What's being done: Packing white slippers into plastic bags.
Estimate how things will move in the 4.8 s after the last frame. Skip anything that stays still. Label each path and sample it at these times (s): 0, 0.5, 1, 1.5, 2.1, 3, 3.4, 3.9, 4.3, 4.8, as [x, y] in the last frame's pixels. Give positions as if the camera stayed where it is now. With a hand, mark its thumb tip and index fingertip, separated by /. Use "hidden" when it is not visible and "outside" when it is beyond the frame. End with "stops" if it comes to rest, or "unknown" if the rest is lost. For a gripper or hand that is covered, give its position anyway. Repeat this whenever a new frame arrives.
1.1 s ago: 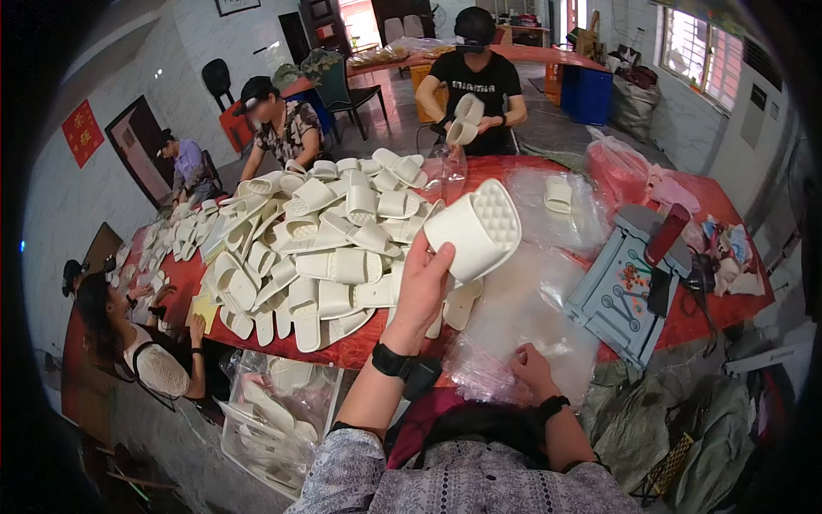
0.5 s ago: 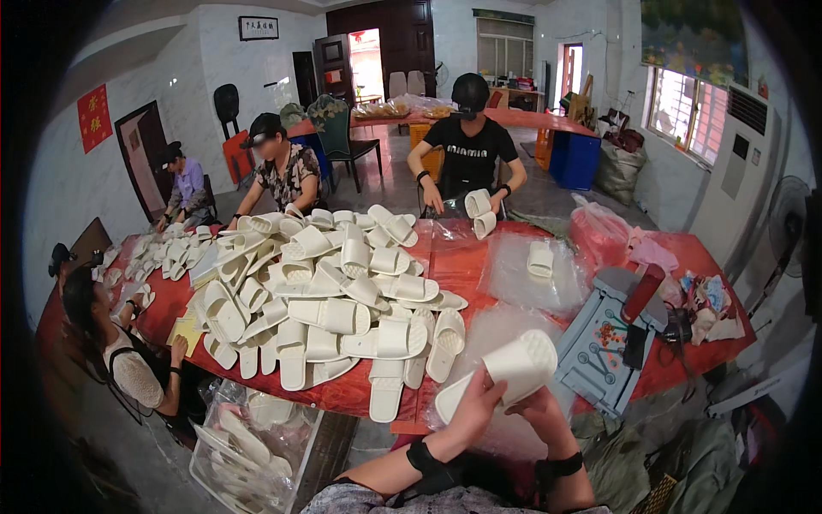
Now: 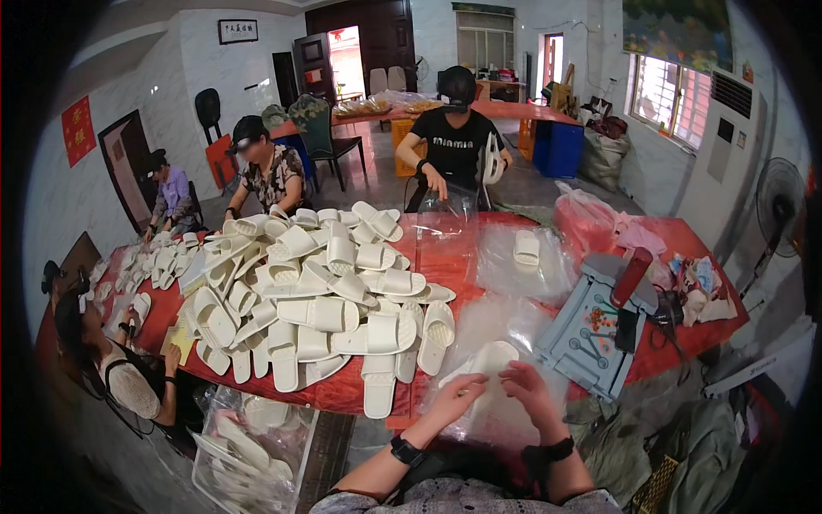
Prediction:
white slipper: [492, 398] [458, 402] [474, 395] [509, 395] [522, 391] [505, 370] stops
left hand: [481, 387]/[485, 382] [455, 404]/[438, 385] [460, 398]/[449, 396] [493, 379]/[486, 372] [467, 400]/[452, 376] [454, 414]/[447, 392] [454, 416]/[445, 392] [455, 413]/[446, 391] [457, 414]/[449, 391] [451, 410]/[440, 390]
right hand: [508, 387]/[514, 365] [483, 413]/[500, 394] [475, 405]/[480, 386] [511, 405]/[518, 380] [530, 396]/[540, 379] [607, 336]/[610, 335] [611, 336]/[612, 339] [530, 365]/[525, 355] outside [457, 393]/[451, 379]

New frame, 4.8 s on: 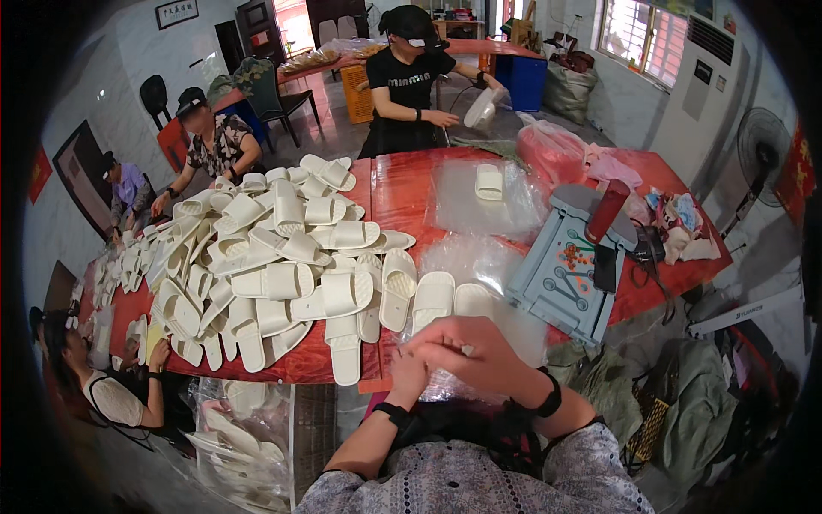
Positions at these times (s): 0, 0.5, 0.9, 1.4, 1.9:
right hand: [422, 359]/[414, 342] [466, 335]/[461, 325] outside unknown

